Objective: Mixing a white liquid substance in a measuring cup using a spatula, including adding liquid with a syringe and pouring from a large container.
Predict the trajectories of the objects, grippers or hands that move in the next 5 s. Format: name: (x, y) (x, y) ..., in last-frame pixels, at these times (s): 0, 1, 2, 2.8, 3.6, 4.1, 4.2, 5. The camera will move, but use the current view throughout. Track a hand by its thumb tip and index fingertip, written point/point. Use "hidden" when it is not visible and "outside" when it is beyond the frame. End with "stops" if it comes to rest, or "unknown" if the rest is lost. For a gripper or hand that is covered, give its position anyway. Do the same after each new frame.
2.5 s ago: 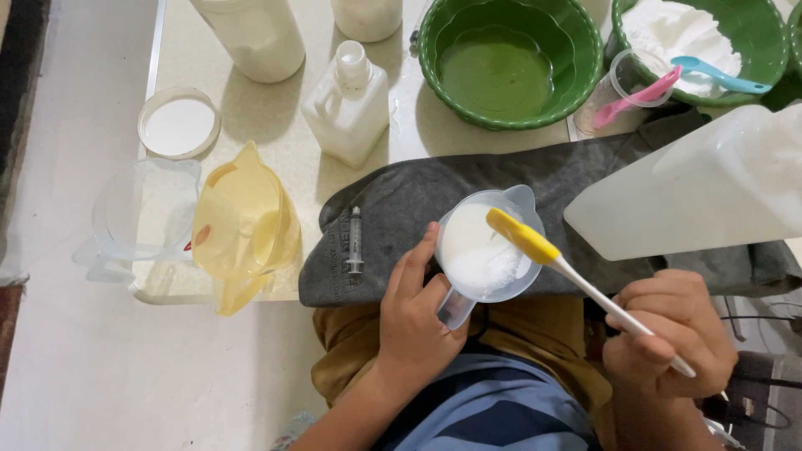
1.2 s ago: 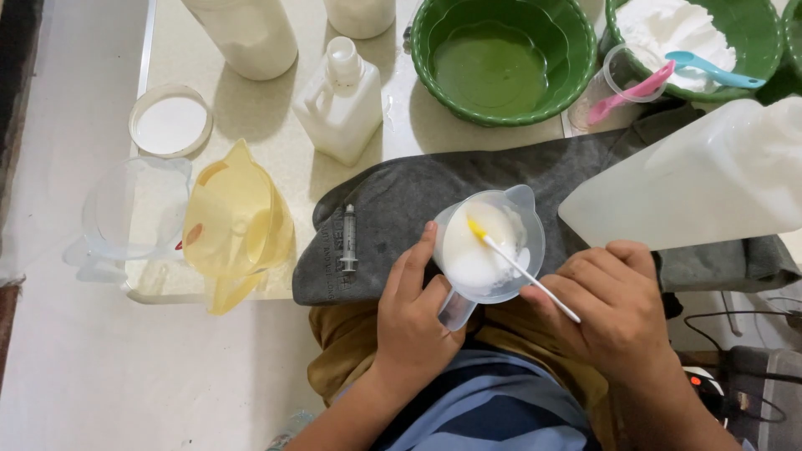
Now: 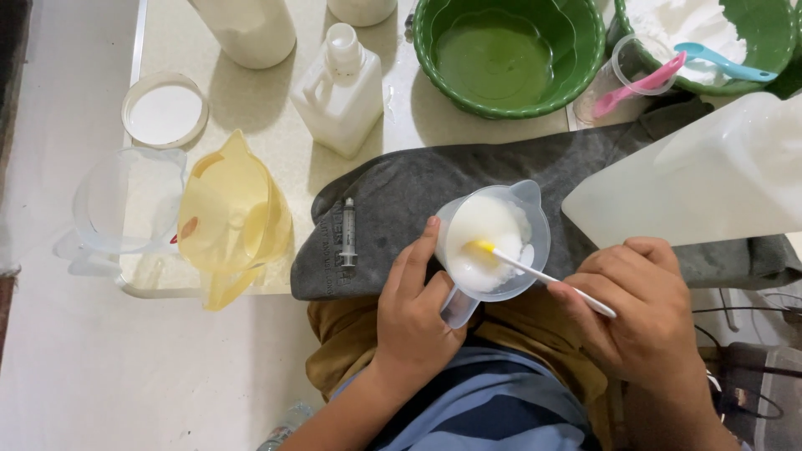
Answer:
yellow spatula with white handle: (533, 272) (559, 269) (540, 266) (599, 253) (631, 260) (631, 260) (631, 260) (542, 259)
right hand: (554, 288)/(568, 297) (603, 282)/(599, 302) (572, 276)/(579, 294) (678, 274)/(643, 292) (736, 317)/(678, 303) (736, 318)/(677, 303) (733, 318)/(678, 304) (596, 292)/(589, 294)

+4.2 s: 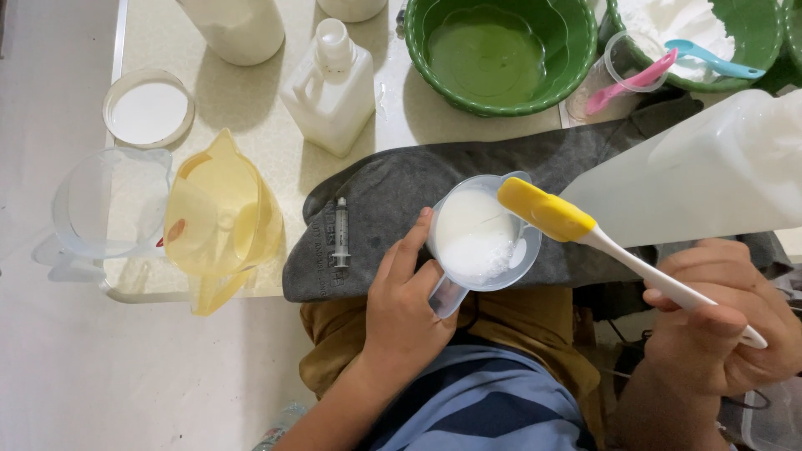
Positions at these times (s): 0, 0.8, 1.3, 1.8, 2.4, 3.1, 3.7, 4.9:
yellow spatula with white handle: (624, 257) (538, 257) (528, 277) (546, 254) (509, 270) stops
large translucent plastic jerrycan: (689, 173) (689, 173) (689, 173) (689, 173) (715, 172) (655, 213) (659, 217) (656, 210)
right hand: (726, 314)/(671, 300) (590, 289)/(582, 291) (552, 295)/(561, 299) (567, 273)/(573, 282) (658, 198)/outside (608, 247)/(706, 184) (615, 225)/(669, 201) (645, 229)/(641, 208)

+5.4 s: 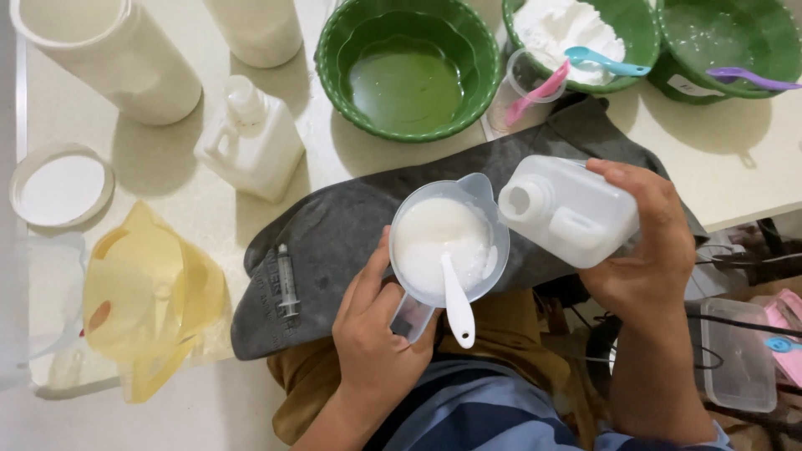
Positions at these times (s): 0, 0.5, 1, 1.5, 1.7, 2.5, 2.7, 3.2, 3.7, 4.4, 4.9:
clear measuring cup with white mixture: (449, 244) (455, 254) (426, 252) (428, 245) (431, 246) (430, 248) (429, 251) (442, 265) (451, 265) stops
yellow spatula with white handle: (452, 288) (452, 288) (452, 288) (452, 288) (452, 288) (452, 288) (456, 277) (475, 260) (499, 263) (483, 261) (495, 280)
large translucent plastic jerrycan: (573, 208) (737, 126) (619, 160) (616, 152) stops
left hand: (440, 291)/(409, 315) (449, 300)/(432, 305) (423, 300)/(407, 315) (432, 303)/(406, 309) (449, 303)/(407, 318) (445, 305)/(406, 312) (443, 304)/(407, 307) (445, 314)/(412, 330) stops
right hand: (566, 225)/(612, 174) (669, 149)/outside (582, 176)/(674, 131) (666, 332)/(644, 300) (459, 384)/(531, 346) (420, 335)/(480, 344) (460, 297)/(506, 324) (486, 273)/(512, 291) (519, 282)/(530, 288) (518, 280)/(523, 287) (528, 279)/(536, 305)

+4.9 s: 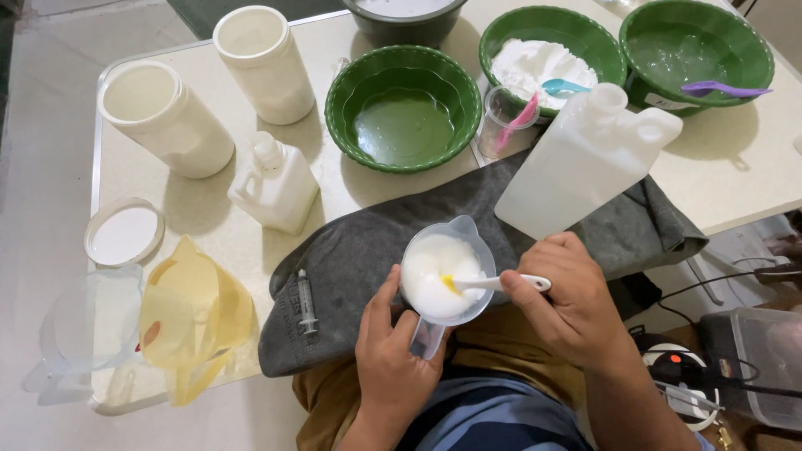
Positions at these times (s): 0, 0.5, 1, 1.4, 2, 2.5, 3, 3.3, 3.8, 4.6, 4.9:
clear measuring cup with white mixture: (447, 273) (444, 274) (441, 271) (439, 272) (406, 282) stops
yellow spatula with white handle: (486, 283) (479, 272) (465, 276) (462, 274) (439, 300) (438, 292) (440, 276) (439, 273) (437, 276) stops
left hand: (451, 319)/(418, 335) (448, 319)/(417, 333) (446, 318)/(414, 325) (442, 317)/(408, 328) (404, 324)/(379, 345) (409, 324)/(385, 343) stops
right hand: (508, 275)/(521, 300) (494, 275)/(509, 293) (485, 286)/(498, 297) (481, 279)/(495, 290) (453, 298)/(465, 313) (457, 292)/(466, 304) (457, 283)/(469, 302) (456, 280)/(467, 298) (461, 276)/(466, 297) (469, 275)/(471, 307) (471, 274)/(472, 306)

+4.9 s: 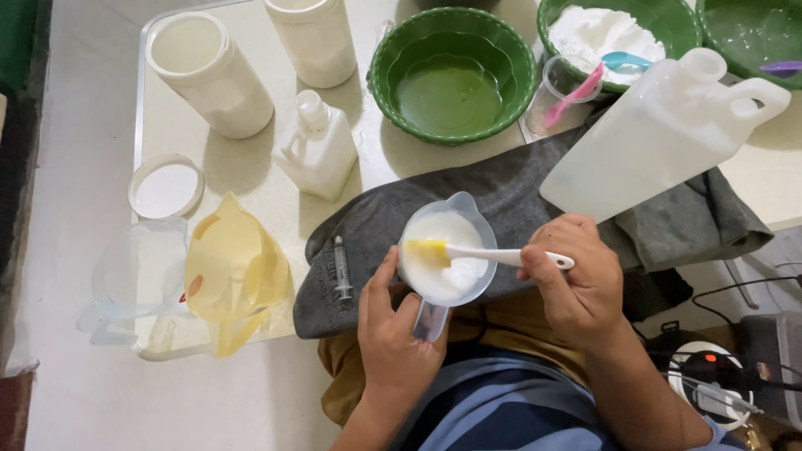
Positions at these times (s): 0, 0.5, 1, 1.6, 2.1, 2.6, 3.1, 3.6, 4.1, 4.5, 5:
yellow spatula with white handle: (484, 254) (486, 273) (483, 272) (467, 280) (483, 267) (482, 265) (470, 267) (479, 254) (473, 264) (477, 245) (477, 272)
right hand: (526, 249)/(521, 282) (521, 259)/(525, 294) (507, 263)/(522, 286) (486, 284)/(494, 293) (510, 268)/(520, 283) (505, 262)/(515, 285) (502, 269)/(508, 284) (498, 262)/(513, 280) (499, 262)/(504, 276) (503, 253)/(509, 270) (502, 258)/(507, 288)

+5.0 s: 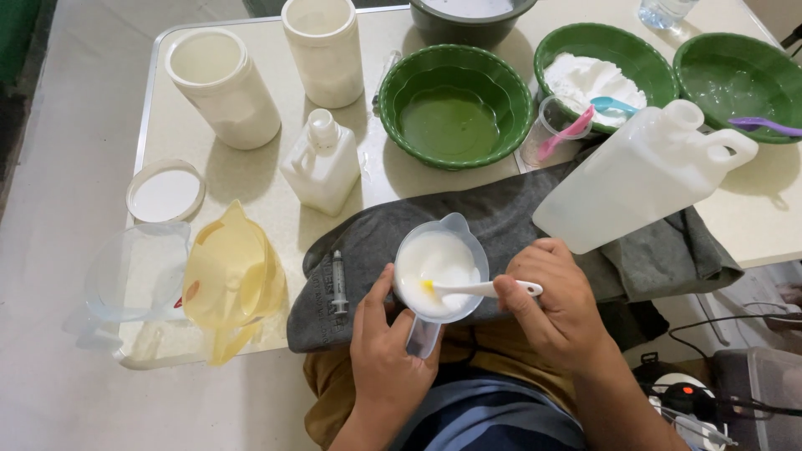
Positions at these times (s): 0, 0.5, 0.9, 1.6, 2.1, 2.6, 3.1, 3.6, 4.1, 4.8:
yellow spatula with white handle: (476, 289) (478, 285) (476, 289) (473, 270) (465, 289) (476, 289) (460, 283) (478, 289) (479, 279) (480, 288)
right hand: (501, 276)/(504, 306) (500, 275)/(508, 308) (506, 277)/(507, 307) (508, 272)/(505, 297) (497, 285)/(499, 308) (497, 280)/(512, 304) (481, 290)/(494, 304) (504, 276)/(507, 304) (504, 273)/(510, 304) (502, 280)/(510, 310)

